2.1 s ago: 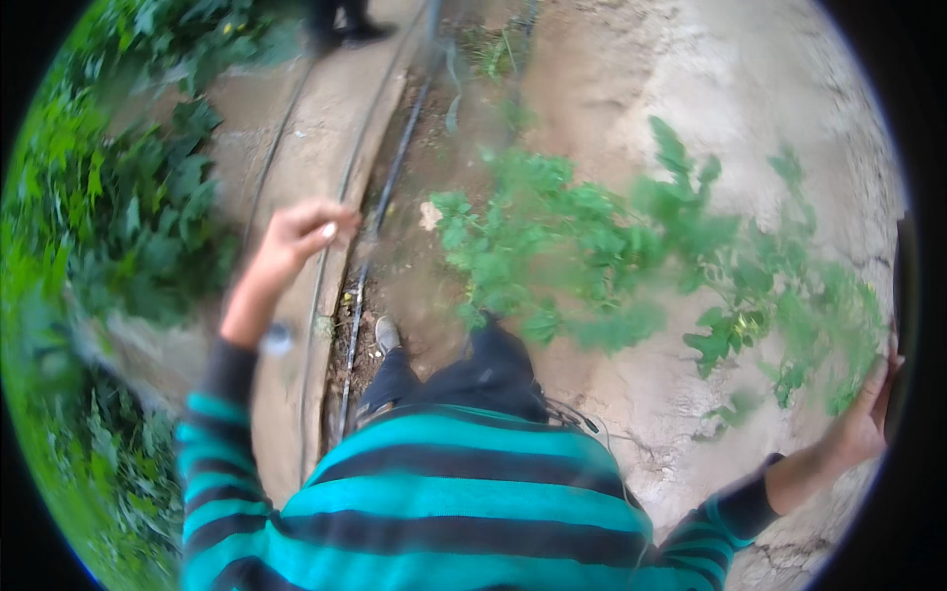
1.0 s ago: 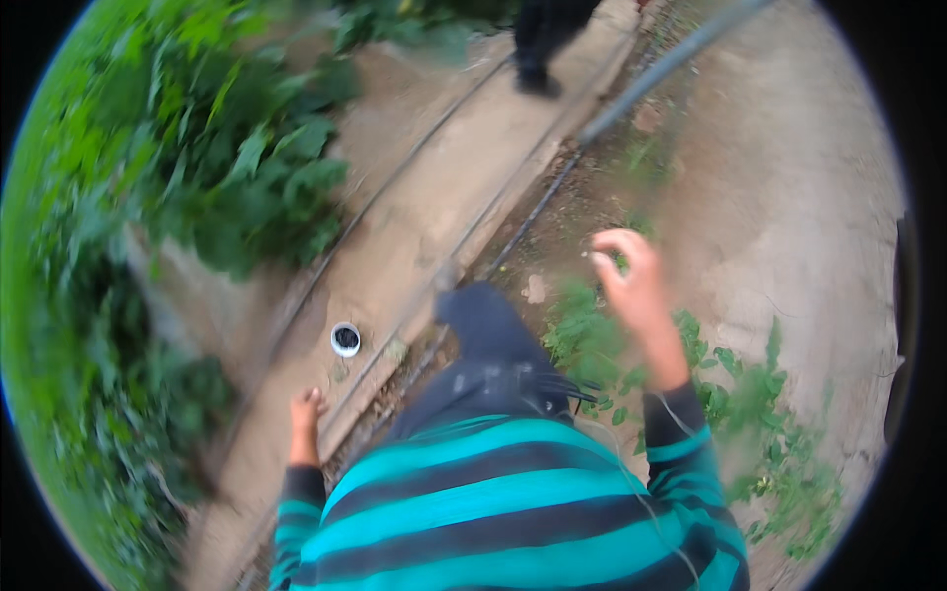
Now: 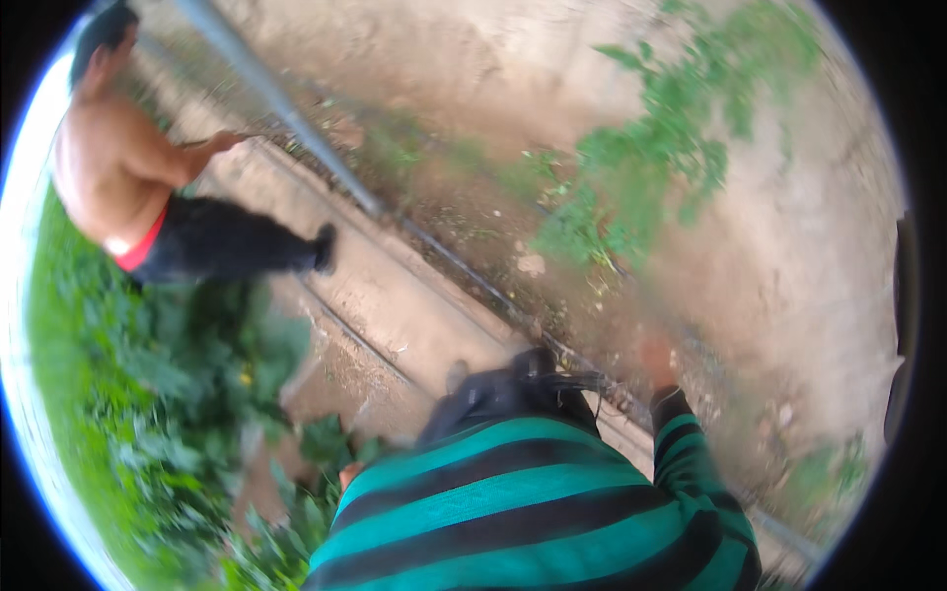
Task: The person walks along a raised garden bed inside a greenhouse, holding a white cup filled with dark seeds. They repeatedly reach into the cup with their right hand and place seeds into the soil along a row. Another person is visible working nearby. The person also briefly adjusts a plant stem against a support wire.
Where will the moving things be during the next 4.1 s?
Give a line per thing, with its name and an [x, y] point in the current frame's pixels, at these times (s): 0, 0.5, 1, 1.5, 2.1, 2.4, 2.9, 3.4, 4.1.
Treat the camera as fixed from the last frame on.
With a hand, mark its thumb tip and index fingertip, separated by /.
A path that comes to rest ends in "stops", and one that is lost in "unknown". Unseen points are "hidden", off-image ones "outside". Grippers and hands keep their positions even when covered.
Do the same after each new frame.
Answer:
white cup of dark seeds: [569, 435] [569, 435] [569, 435] [569, 435] [569, 435] [569, 435] [565, 436] [562, 432] [532, 360]
left hand: [347, 456]/[347, 455] [335, 349]/[336, 348] [424, 350]/[422, 344] [405, 334]/[416, 324] [485, 354]/[491, 345] [506, 415]/[505, 406] [514, 431]/[508, 431] [511, 424]/[506, 419] [518, 380]/[516, 367]
right hand: [638, 349]/[639, 352] [587, 520]/[585, 523] [569, 540]/[566, 541] [569, 527]/[567, 527] [592, 487]/[593, 490] [575, 468]/[581, 466] [570, 442]/[575, 434] [570, 437]/[569, 435] [536, 372]/[543, 360]

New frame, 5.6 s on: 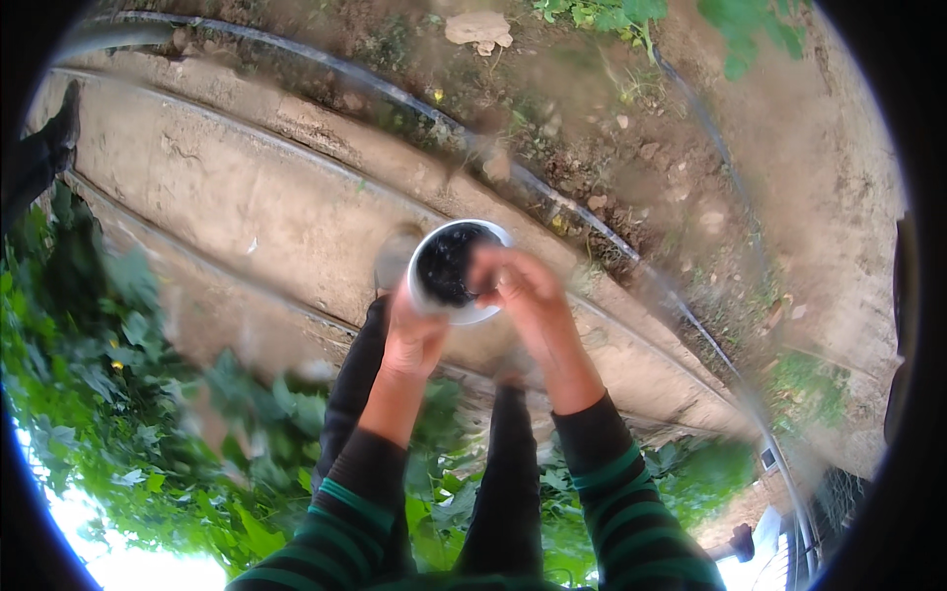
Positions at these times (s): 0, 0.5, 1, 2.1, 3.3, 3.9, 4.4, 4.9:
white cup of dark seeds: [460, 272] [459, 269] [455, 268] [436, 256] [448, 257] [429, 232] [352, 219] hidden
left hand: [449, 321]/[442, 257] [446, 323]/[442, 256] [447, 322]/[440, 250] [429, 313]/[420, 251] [452, 331]/[450, 278] [445, 309]/[434, 248] [386, 288]/[372, 225] unknown
right hand: [497, 274]/[483, 256] [471, 295]/[461, 264] [484, 282]/[484, 248] [508, 124]/[516, 114] [503, 139]/[495, 134] [502, 136]/[499, 124] [433, 81]/[435, 78] [429, 80]/[430, 74]

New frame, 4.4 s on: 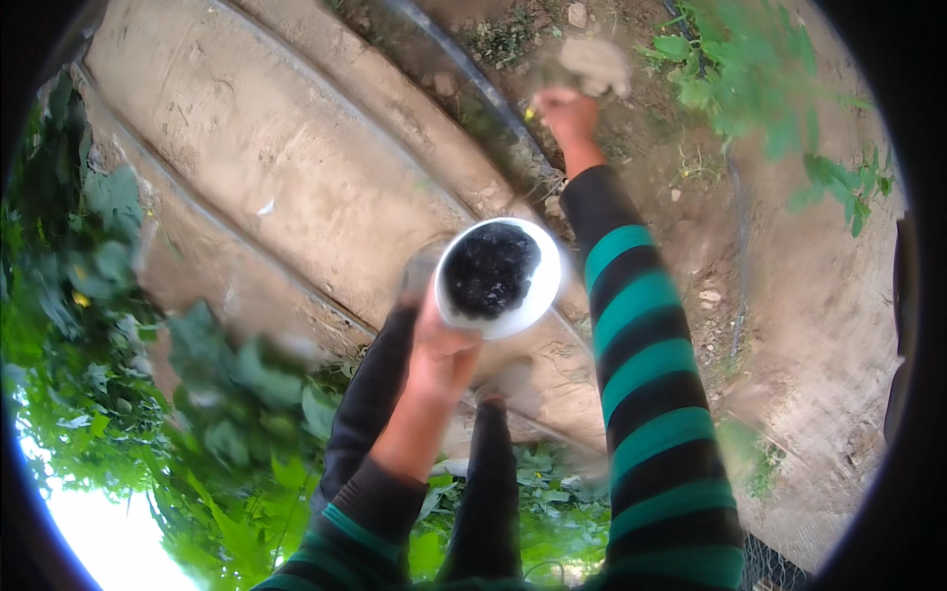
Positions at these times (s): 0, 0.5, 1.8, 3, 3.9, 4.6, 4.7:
white cup of dark seeds: [497, 278] hidden [401, 394] [144, 99] [248, 133] stops
right hand: [535, 98]/[537, 95] [531, 95]/[533, 89] [604, 413]/[601, 407] [607, 293]/[591, 296] [514, 109]/[512, 117] [512, 106]/[515, 113] [506, 84]/[508, 90]

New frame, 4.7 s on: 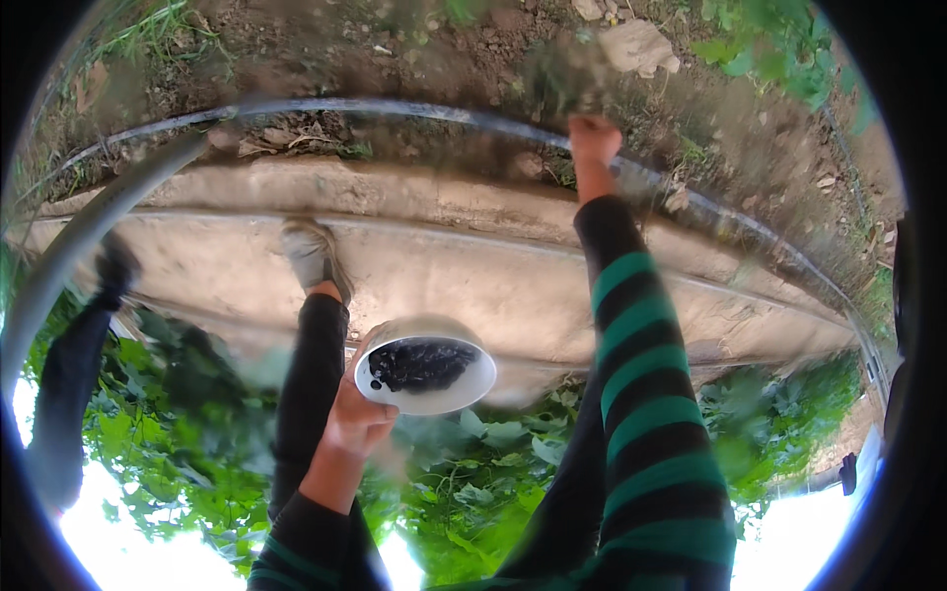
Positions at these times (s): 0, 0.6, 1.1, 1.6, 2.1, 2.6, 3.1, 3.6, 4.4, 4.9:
white cup of dark seeds: [425, 366] [412, 353] [358, 328] [297, 328] [286, 331] [281, 325] [249, 316] [244, 311] [311, 428] [263, 546]
left hand: [393, 417]/[394, 341] [378, 406]/[380, 332] [328, 391]/[336, 315] [291, 398]/[288, 310] [282, 404]/[279, 315] [282, 400]/[275, 312] [257, 395]/[250, 305] [252, 391]/[248, 301] [322, 491]/[307, 419] [302, 573]/[286, 538]
right hand: [570, 113]/[573, 114] [499, 100]/[494, 97] [384, 76]/[384, 67] [354, 60]/[355, 56] [365, 66]/[363, 56] [304, 51]/[302, 45] [226, 82]/[225, 76] [234, 72]/[233, 73] [803, 388]/[800, 387] unknown

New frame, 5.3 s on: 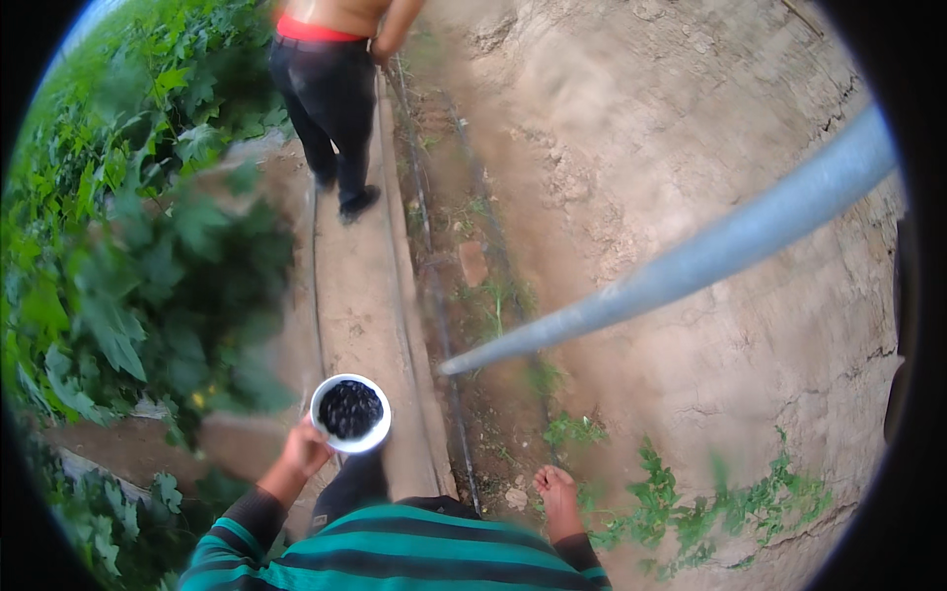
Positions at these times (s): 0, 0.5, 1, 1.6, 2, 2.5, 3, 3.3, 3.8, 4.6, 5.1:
white cup of dark seeds: [351, 412] [330, 328] [340, 234] [405, 168] [431, 193] [412, 249] [420, 277] [420, 282] [416, 285] [421, 280] [423, 270]
left hand: [315, 435]/[329, 422] [301, 367]/[316, 341] [305, 254]/[314, 250] [372, 158]/[388, 162] [415, 173]/[426, 191] [398, 234]/[405, 242] [406, 266]/[416, 270] [411, 269]/[418, 275] [408, 270]/[411, 277] [411, 266]/[416, 274] [413, 258]/[418, 265]
right hand: [550, 471]/[546, 469] [539, 352]/[531, 350] [523, 265]/[519, 254] [502, 269]/[511, 265] [473, 292]/[478, 290] [436, 307]/[439, 309] [451, 359]/[453, 360] [455, 361]/[456, 363] [457, 364]/[458, 366] [450, 320]/[450, 320] [447, 316]/[445, 320]

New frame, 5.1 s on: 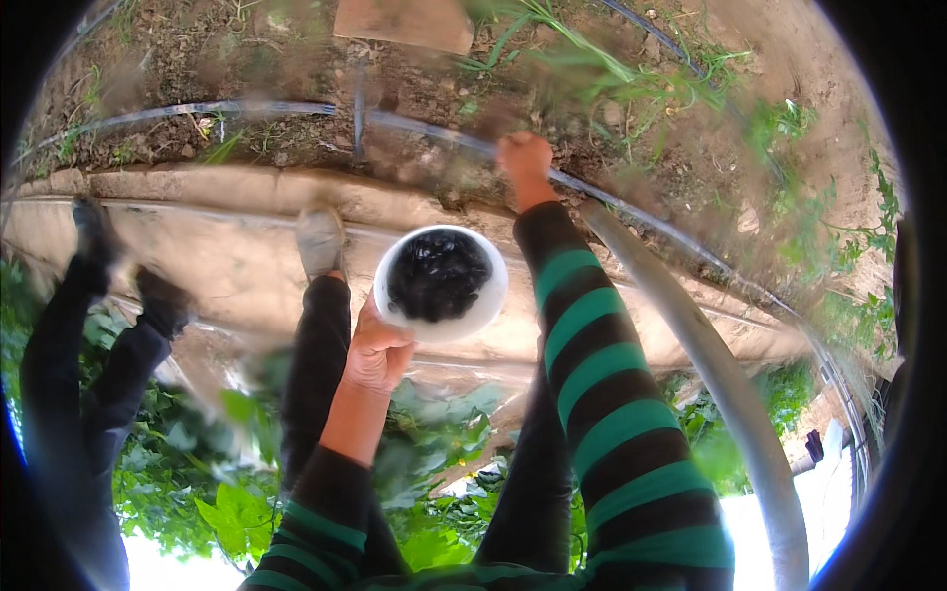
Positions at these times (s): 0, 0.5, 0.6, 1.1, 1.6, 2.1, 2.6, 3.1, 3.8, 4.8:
white cup of dark seeds: [440, 282] [424, 279] [418, 274] [335, 256] [316, 259] [309, 238] [343, 230] [300, 242] [302, 242] [349, 218]
left hand: [409, 334]/[411, 273] [397, 336]/[396, 269] [392, 335]/[393, 267] [334, 321]/[330, 243] [318, 323]/[313, 235] [311, 311]/[309, 221] [326, 288]/[333, 229] [304, 310]/[296, 230] [307, 312]/[298, 233] [322, 270]/[335, 209]
right hand: [502, 139]/[504, 141] [505, 142]/[502, 140] [498, 141]/[494, 137] [378, 119]/[374, 113] [356, 273]/[340, 259] [354, 244]/[344, 236] [401, 97]/[401, 91] [411, 98]/[403, 90] [408, 104]/[407, 90] [391, 204]/[381, 197]

